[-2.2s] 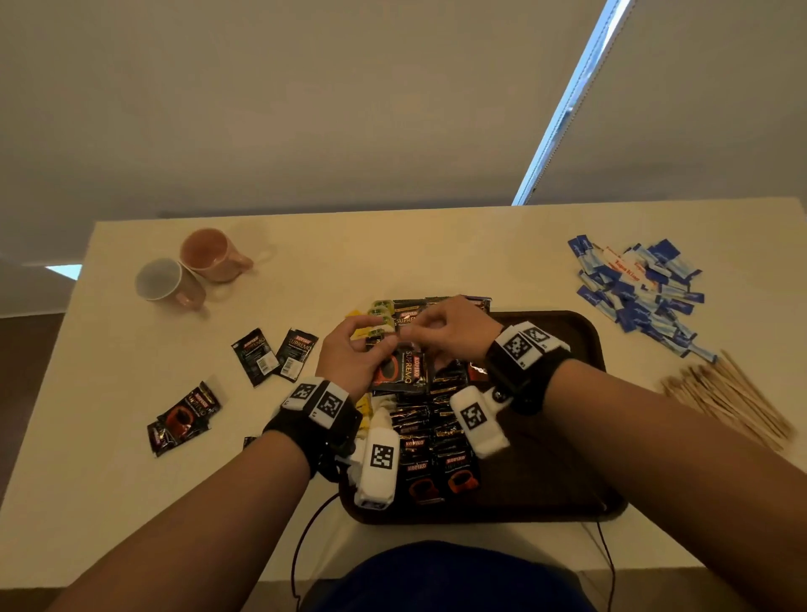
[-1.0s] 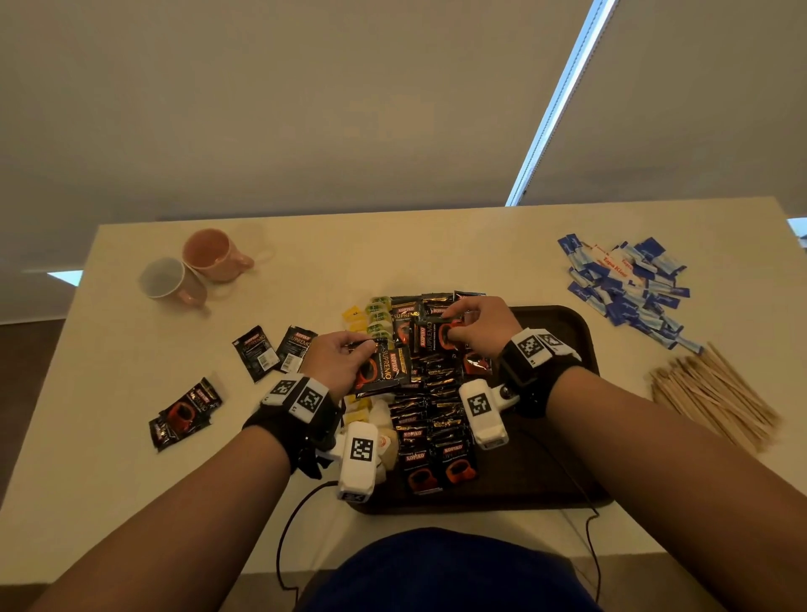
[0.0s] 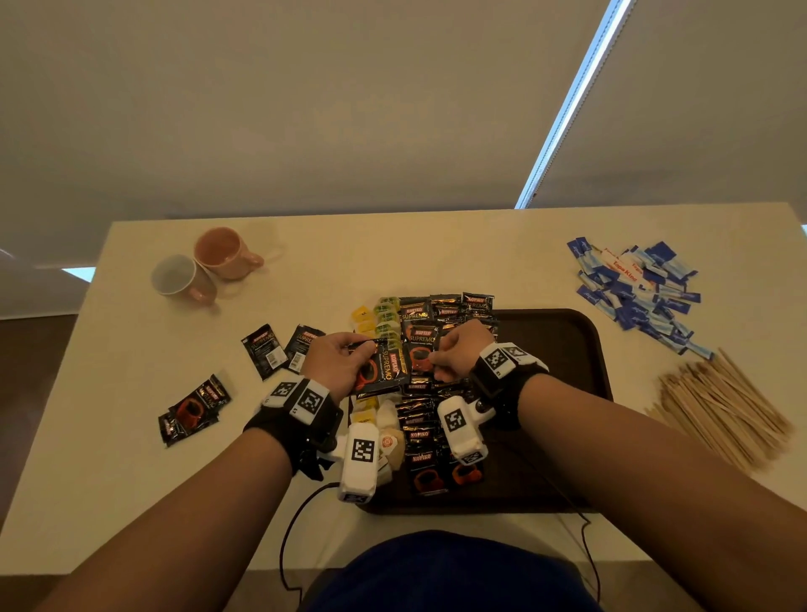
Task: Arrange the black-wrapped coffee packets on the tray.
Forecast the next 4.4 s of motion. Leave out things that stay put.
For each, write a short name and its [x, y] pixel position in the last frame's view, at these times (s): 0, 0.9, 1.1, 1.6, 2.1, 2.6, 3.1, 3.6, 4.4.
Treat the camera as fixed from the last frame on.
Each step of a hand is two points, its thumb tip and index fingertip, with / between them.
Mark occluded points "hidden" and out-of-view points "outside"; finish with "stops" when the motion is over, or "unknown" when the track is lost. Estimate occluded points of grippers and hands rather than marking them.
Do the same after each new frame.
black coffee packet: [385, 370] [436, 349] [465, 318] [448, 320] [443, 313] [445, 304] stops
black coffee packet: hidden [387, 361] [385, 361] [385, 357] [404, 347] [452, 330] [442, 345] stops
bunch of black coffee packets: [485, 351] [485, 351] [485, 351] [485, 351] [485, 351] [485, 351] [485, 351] [487, 329] [523, 335]
left hand: [374, 342]/[374, 341] [382, 344]/[387, 333] [381, 345]/[385, 334] [382, 341]/[384, 329] [396, 327]/[392, 319] [389, 332]/[389, 326] [367, 352]/[371, 347] [368, 352]/[372, 347] [385, 347]/[391, 342]
right hand: [430, 356]/[435, 358] [456, 330]/[448, 327] [483, 305]/[479, 292] [447, 300]/[444, 294] [429, 292]/[436, 308] [462, 323]/[465, 320] [470, 324]/[482, 338] [478, 320]/[491, 300] [528, 338]/[528, 319]

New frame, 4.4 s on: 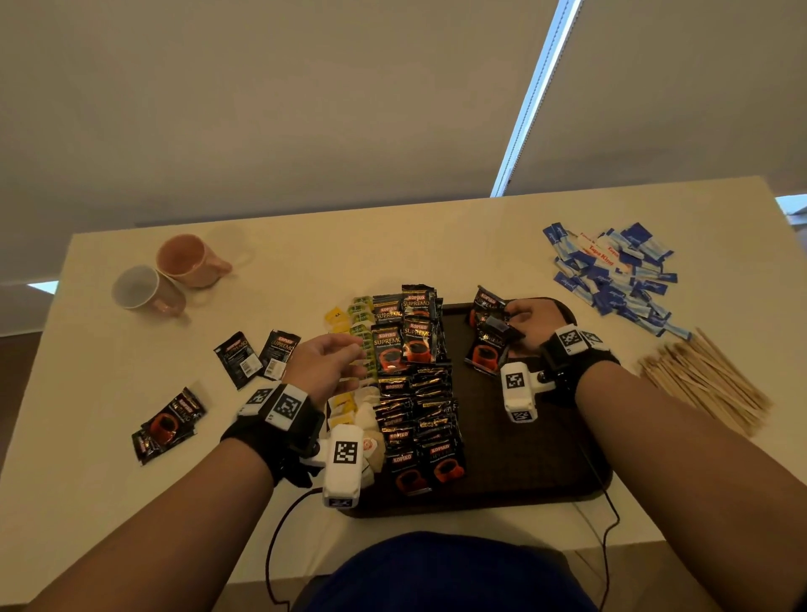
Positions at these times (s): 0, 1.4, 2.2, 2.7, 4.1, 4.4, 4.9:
bunch of black coffee packets: [489, 332] [384, 356] [367, 365] [364, 363] [352, 367] [328, 372] [325, 385]
left hand: [357, 350]/[362, 344] [379, 342]/[378, 329] [360, 345]/[358, 343] [358, 343]/[355, 339] [360, 352]/[359, 346] [338, 353]/[333, 349] [335, 369]/[332, 361]
right hand: [504, 330]/[504, 310] [397, 360]/[394, 334] [394, 368]/[392, 327] [393, 368]/[391, 349] [391, 356]/[397, 350] [415, 357]/[422, 351] [407, 358]/[421, 358]

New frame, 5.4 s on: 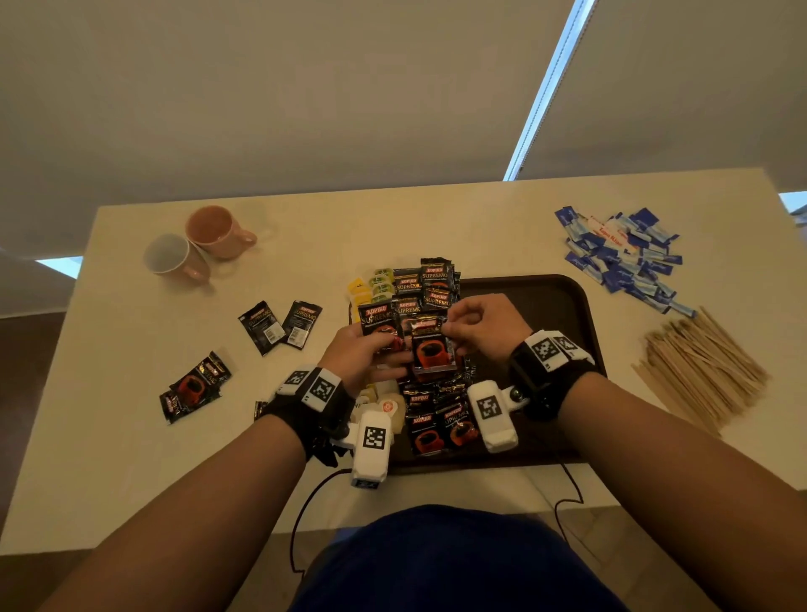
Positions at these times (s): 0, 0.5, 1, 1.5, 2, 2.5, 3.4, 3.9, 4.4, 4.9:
bunch of black coffee packets: [382, 328] [386, 357] [415, 397] [431, 435] [424, 436] [426, 428] [427, 439] stops
black coffee packet: [262, 409] [262, 409] [262, 409] [262, 409] [262, 409] [262, 409] [262, 409] [283, 416] [205, 384] [219, 378]
small stack of black coffee packets: [194, 386] [194, 386] [194, 386] [194, 386] [194, 386] [194, 386] [194, 386] [194, 386] [204, 370] [212, 360]
left hand: [392, 337]/[398, 328] [396, 371]/[396, 352] [410, 397]/[414, 380] [422, 446]/[415, 423] [421, 443]/[402, 429] [423, 432]/[407, 426] [404, 403]/[377, 421] [285, 419]/[283, 390] [211, 391]/[194, 380] [220, 388]/[200, 369]
right hand: [444, 329]/[447, 323] [461, 378]/[464, 373] [472, 414]/[475, 409] [472, 432]/[480, 426] [461, 440]/[477, 427] [459, 432]/[475, 422] [458, 426]/[480, 407] [349, 386]/[367, 392] [273, 375]/[288, 379] [242, 346]/[269, 298]

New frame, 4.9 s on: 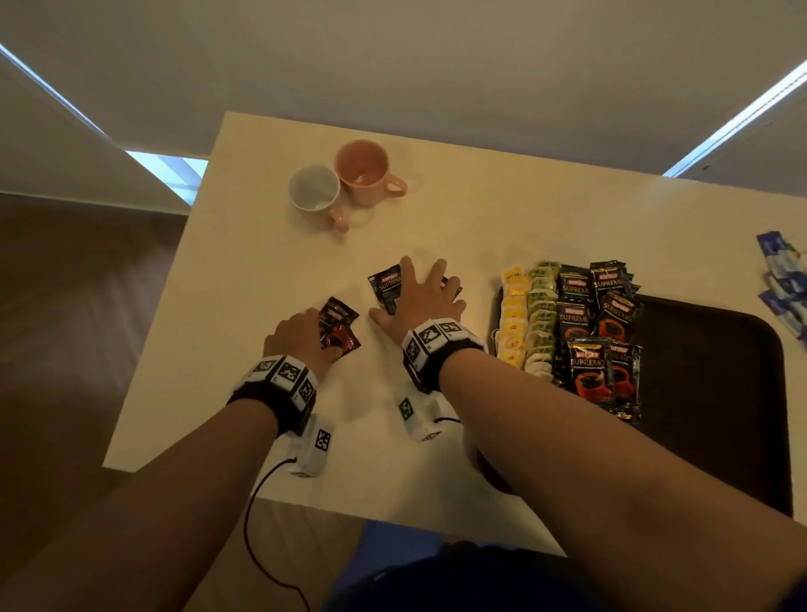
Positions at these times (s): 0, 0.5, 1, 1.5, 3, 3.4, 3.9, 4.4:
black coffee packet: [340, 339] [341, 338] [362, 353] [476, 342] [562, 376] [581, 374] [592, 383] [578, 387]
small stack of black coffee packets: [333, 317] [337, 310] [357, 320] [479, 310] hidden hidden hidden hidden
black coffee packet: [387, 288] [406, 296] [438, 299] [511, 352] hidden hidden hidden hidden
black coffee packet: [444, 285] [444, 301] [446, 332] stops
left hand: [338, 350]/[317, 323] [345, 330]/[328, 270] [379, 341]/[383, 338] [492, 339]/[496, 333] [547, 372]/[593, 338] [588, 404]/[579, 345] [577, 384]/[593, 361] [575, 376]/[583, 355]
right hand: [374, 312]/[409, 264] [422, 317]/[421, 296] [450, 313]/[448, 318] [520, 360]/[515, 345] [636, 446]/[656, 460] [611, 388]/[615, 367] [642, 379]/[643, 358] [652, 379]/[652, 360]

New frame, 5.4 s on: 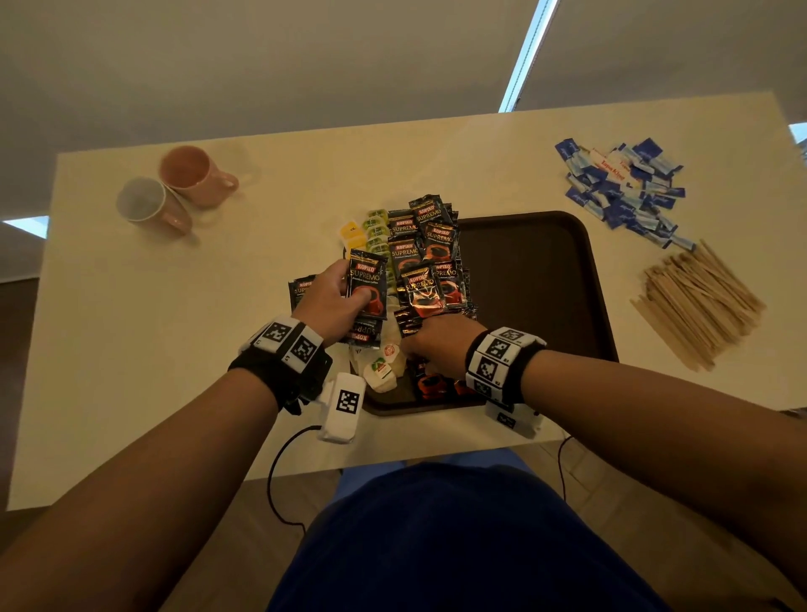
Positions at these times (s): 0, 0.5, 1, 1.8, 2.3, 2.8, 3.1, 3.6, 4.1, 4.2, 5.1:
black coffee packet: [366, 288] [373, 286] [378, 286] [372, 279] [391, 273] [406, 319] [411, 331] [423, 329] stops
black coffee packet: [303, 294] [303, 294] [303, 294] [303, 294] [303, 294] [303, 294] [303, 294] [303, 294] [313, 300] [309, 297] [383, 234]
left hand: [370, 286]/[370, 269] [378, 283]/[369, 268] [390, 294]/[392, 261] [367, 292]/[382, 274] [390, 283]/[385, 241] [398, 301]/[396, 288] [405, 313]/[403, 301] [417, 317]/[404, 298] [324, 278]/[321, 281] [298, 289]/[291, 287] [392, 255]/[385, 231]
right hand: [426, 366]/[407, 349] [419, 316]/[421, 308] [425, 264]/[427, 257] [464, 322]/[467, 316] [450, 272]/[461, 287] [433, 289]/[438, 300] [456, 306]/[476, 317] [466, 314]/[475, 318] [475, 293]/[493, 317] [476, 290]/[495, 317] [424, 237]/[422, 260]

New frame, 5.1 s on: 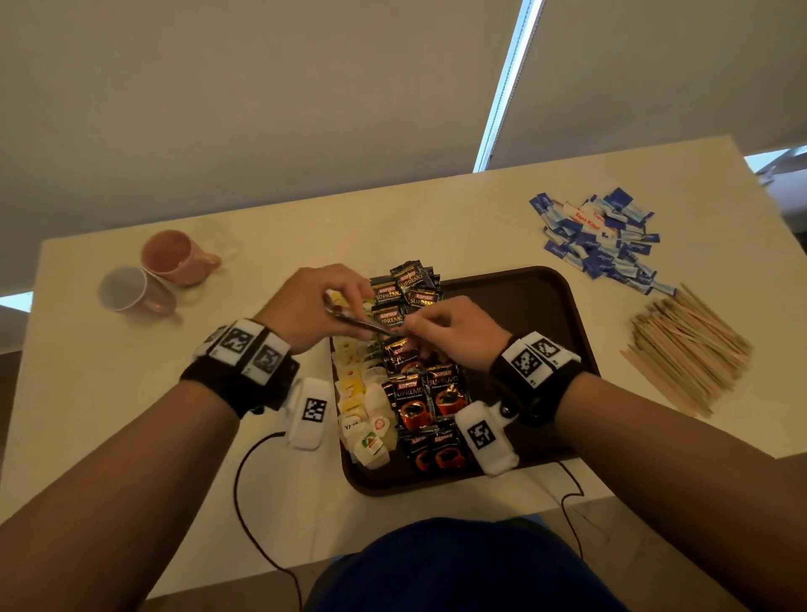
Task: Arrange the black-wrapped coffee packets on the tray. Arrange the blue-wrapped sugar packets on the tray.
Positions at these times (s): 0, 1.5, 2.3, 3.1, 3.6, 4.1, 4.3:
black coffee packet: [362, 322] [389, 299] stops
left hand: [373, 340]/[363, 318] [384, 275]/[379, 266] [419, 352]/[425, 349] [586, 251]/[588, 246] [578, 260]/[568, 205] [596, 263]/[563, 220] [580, 267]/[569, 219]
right hand: [404, 317]/[404, 339] [446, 311]/[453, 324] [479, 368]/[485, 377] [610, 258]/[616, 253] [610, 269]/[611, 235] [616, 250]/[605, 237] [625, 250]/[615, 246]

